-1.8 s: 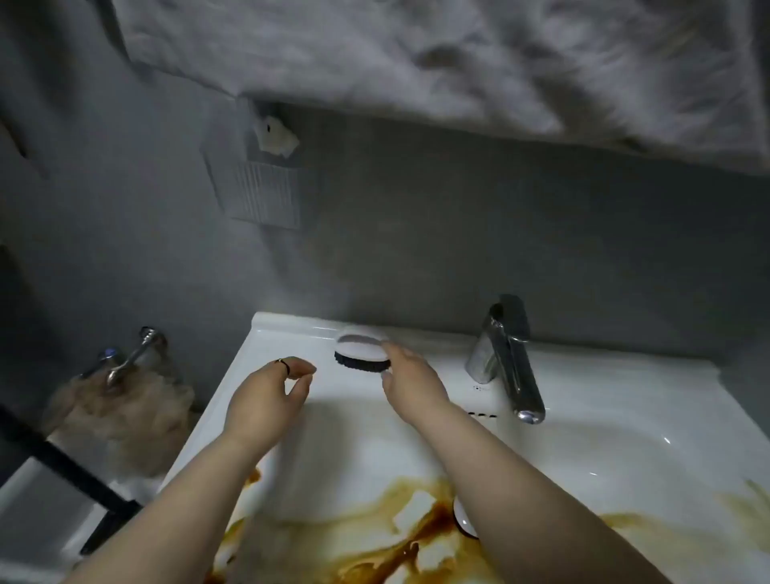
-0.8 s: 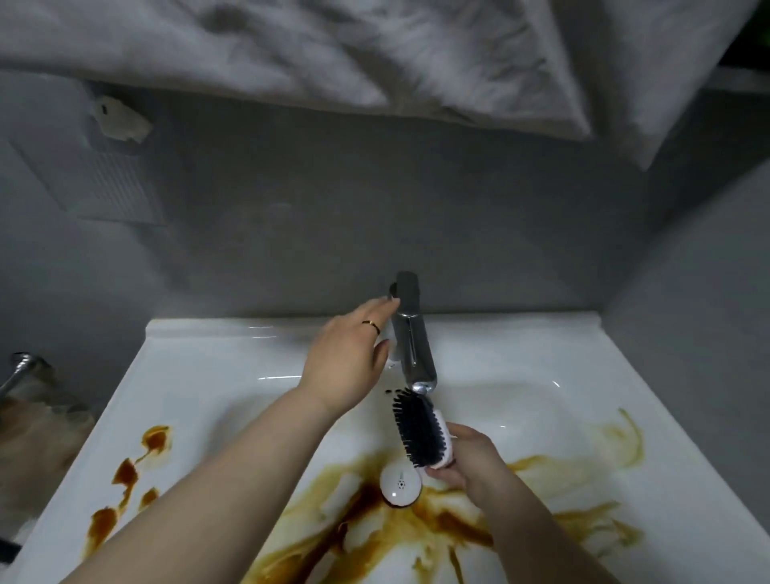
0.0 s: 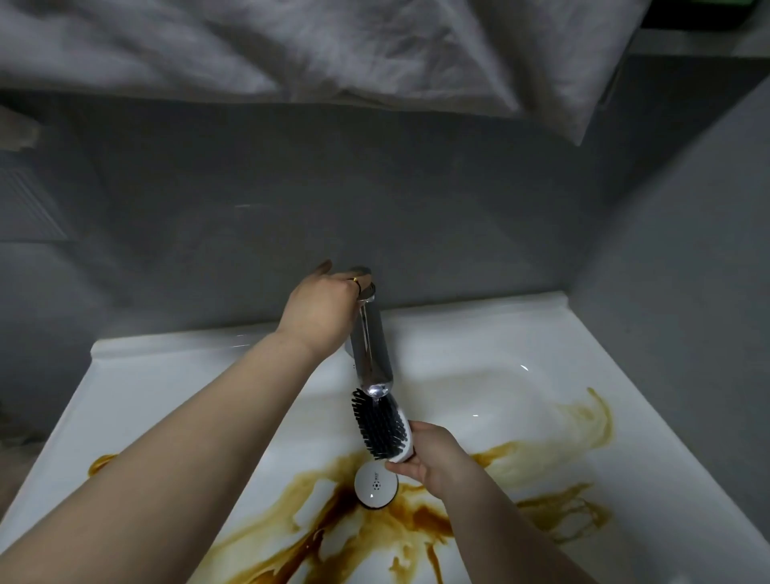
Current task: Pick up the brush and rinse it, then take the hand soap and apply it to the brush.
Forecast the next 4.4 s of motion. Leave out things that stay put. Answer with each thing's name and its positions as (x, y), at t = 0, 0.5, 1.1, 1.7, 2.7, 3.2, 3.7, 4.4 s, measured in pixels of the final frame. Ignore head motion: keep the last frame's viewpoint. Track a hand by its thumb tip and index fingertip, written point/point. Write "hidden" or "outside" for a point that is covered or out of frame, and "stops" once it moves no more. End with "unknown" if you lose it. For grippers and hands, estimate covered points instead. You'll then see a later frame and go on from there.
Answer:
white scrub brush with black bristles: (383, 425) (386, 410) (378, 414) (423, 400) (654, 295) (764, 255) (747, 259) (716, 321)
dark green soap pump bottle: (704, 11) (704, 11) (704, 11) (704, 11) (704, 11) (704, 11) outside (655, 203)
left hand: (351, 286)/(366, 276) (352, 291)/(365, 281) (354, 293)/(366, 282) (356, 306)/(363, 261) (594, 149)/(610, 110) outside outside (693, 244)/(658, 145)
right hand: (389, 440)/(385, 430) (386, 419)/(383, 411) (385, 425)/(381, 417) (446, 417)/(434, 391) (698, 282)/(688, 261) outside outside (742, 304)/(759, 298)

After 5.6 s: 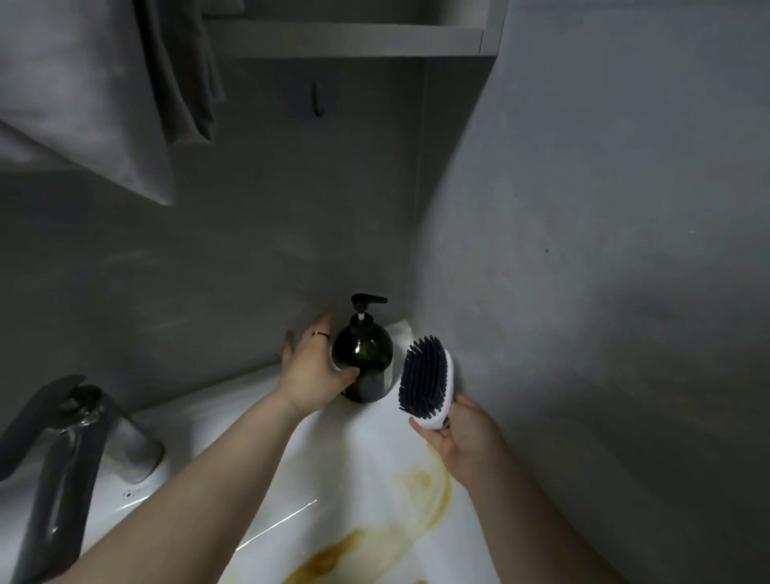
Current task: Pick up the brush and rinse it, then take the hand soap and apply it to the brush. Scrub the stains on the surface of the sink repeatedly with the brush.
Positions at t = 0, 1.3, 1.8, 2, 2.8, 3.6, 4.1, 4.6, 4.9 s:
white scrub brush with black bristles: (427, 382) (395, 323) (407, 355) (409, 388) (428, 454) (421, 474) (418, 492) (415, 529) outside
left hand: (357, 362)/(330, 299) (373, 292)/(384, 284) (346, 280)/(338, 264) (327, 349)/(318, 322) (296, 568)/(302, 539) outside outside outside outside
right hand: (425, 404)/(418, 381) (391, 342)/(385, 324) (405, 369)/(400, 349) (428, 378)/(413, 362) (425, 466)/(433, 413) (423, 488)/(434, 447) (421, 506)/(427, 460) (419, 551)/(427, 505) outside

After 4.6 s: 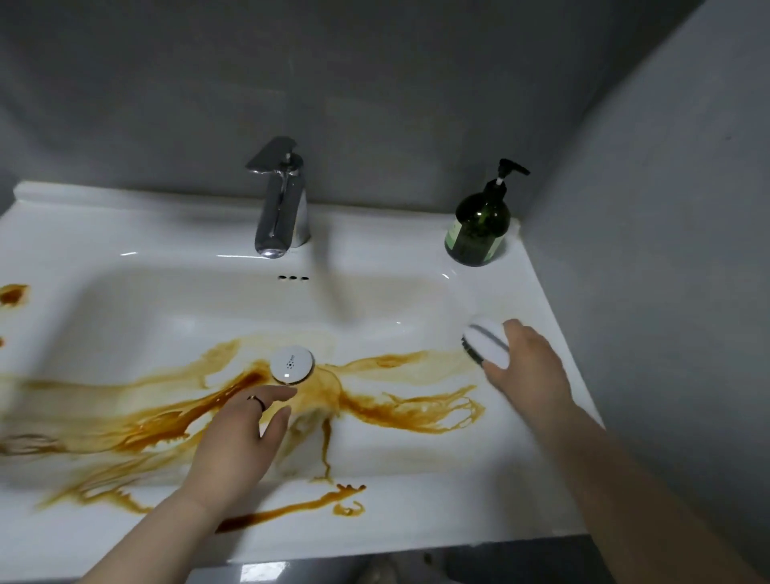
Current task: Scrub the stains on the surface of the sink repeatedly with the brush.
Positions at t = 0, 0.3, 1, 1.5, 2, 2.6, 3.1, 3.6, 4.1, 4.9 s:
white scrub brush with black bristles: (486, 344) (461, 421) (279, 488) (259, 496) (124, 502) (132, 488) outside outside outside outside
left hand: (285, 402)/(295, 386) (241, 431)/(250, 416) outside/(26, 444) (11, 473)/(32, 461) (3, 469)/(26, 464) outside/(16, 459) outside outside outside outside
right hand: (485, 357)/(500, 334) (451, 432)/(471, 397) (279, 509)/(287, 444) (255, 517)/(267, 468) (121, 532)/(138, 468) (133, 510)/(134, 470) outside/(10, 437) outside outside outside

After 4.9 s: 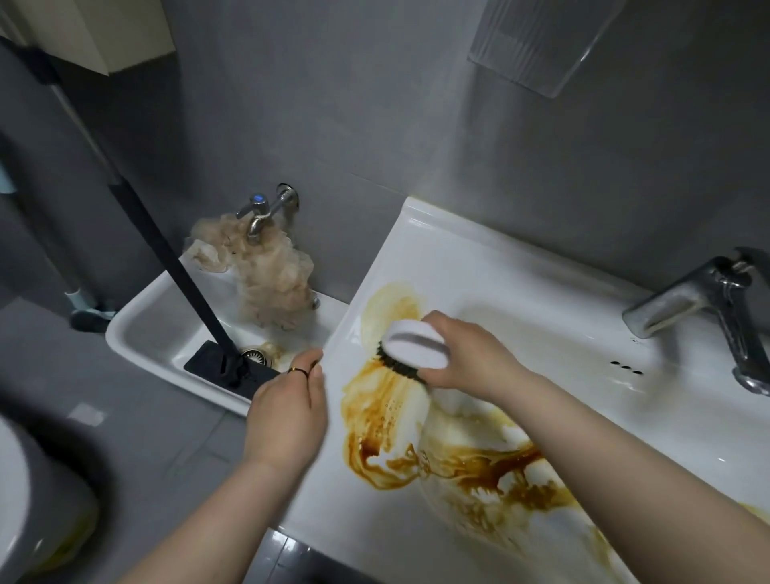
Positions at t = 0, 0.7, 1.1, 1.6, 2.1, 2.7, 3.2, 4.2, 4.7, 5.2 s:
white scrub brush with black bristles: (413, 348) (412, 386) (414, 408) (386, 390) (409, 440) (507, 521) outside outside outside (446, 463)
left hand: (318, 360)/(322, 340) (316, 360)/(320, 343) (305, 415)/(306, 389) (309, 432)/(304, 414) (317, 437)/(308, 416) (414, 506)/(388, 466) (467, 520)/(444, 484) outside/(641, 579) (623, 574)/(596, 553) (403, 456)/(384, 449)
right hand: (418, 362)/(420, 324) (420, 405)/(400, 346) (423, 424)/(393, 366) (399, 410)/(373, 357) (427, 457)/(386, 399) (513, 553)/(485, 486) outside/(566, 550) outside outside (451, 485)/(438, 418)

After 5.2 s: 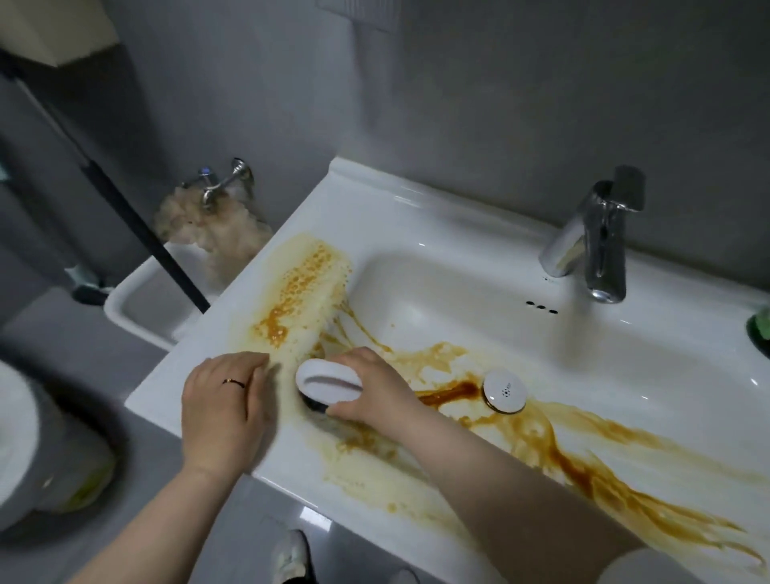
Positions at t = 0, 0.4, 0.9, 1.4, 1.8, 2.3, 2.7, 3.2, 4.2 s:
white scrub brush with black bristles: (327, 384) (346, 378) (378, 317) (346, 387) (334, 392) (392, 425) (412, 441) (365, 425) (376, 395)
left hand: (256, 363)/(261, 367) (259, 365)/(268, 367) (260, 364)/(267, 368) (263, 354)/(266, 367) (259, 364)/(265, 368) (258, 365)/(267, 367) (269, 368)/(278, 368) (297, 397)/(304, 393) (325, 398)/(329, 396)
right hand: (325, 401)/(328, 348) (341, 389)/(348, 347) (371, 329)/(389, 303) (340, 409)/(342, 370) (339, 412)/(333, 372) (372, 429)/(384, 412) (386, 440)/(396, 433) (349, 427)/(353, 407) (372, 406)/(375, 374)

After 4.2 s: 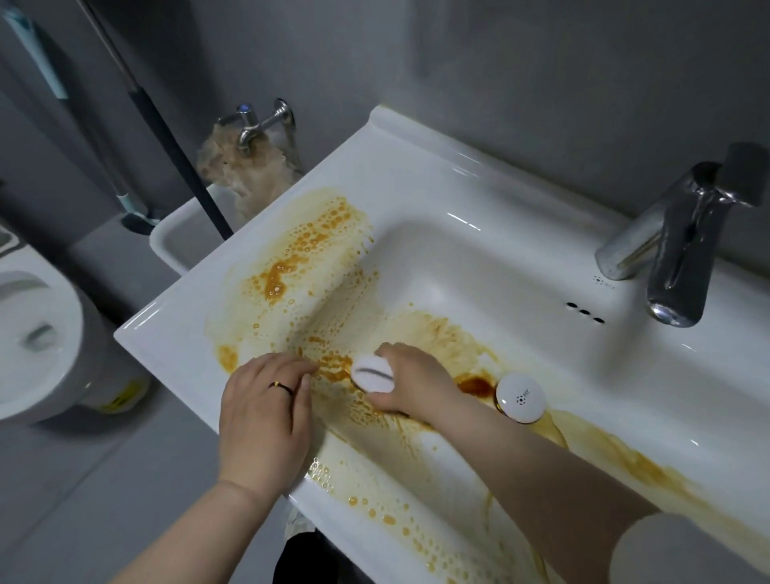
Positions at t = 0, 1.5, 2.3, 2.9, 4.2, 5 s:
white scrub brush with black bristles: (373, 373) (423, 392) (396, 353) (410, 387) (454, 480) (499, 489)
left hand: (302, 368)/(313, 366) (302, 372)/(315, 370) (303, 372)/(306, 359) (303, 376)/(308, 360) (325, 397)/(336, 384) (435, 476)/(435, 464)
right hand: (365, 384)/(377, 351) (405, 397)/(427, 369) (385, 364)/(405, 336) (390, 394)/(412, 369) (429, 468)/(435, 449) (475, 483)/(493, 466)

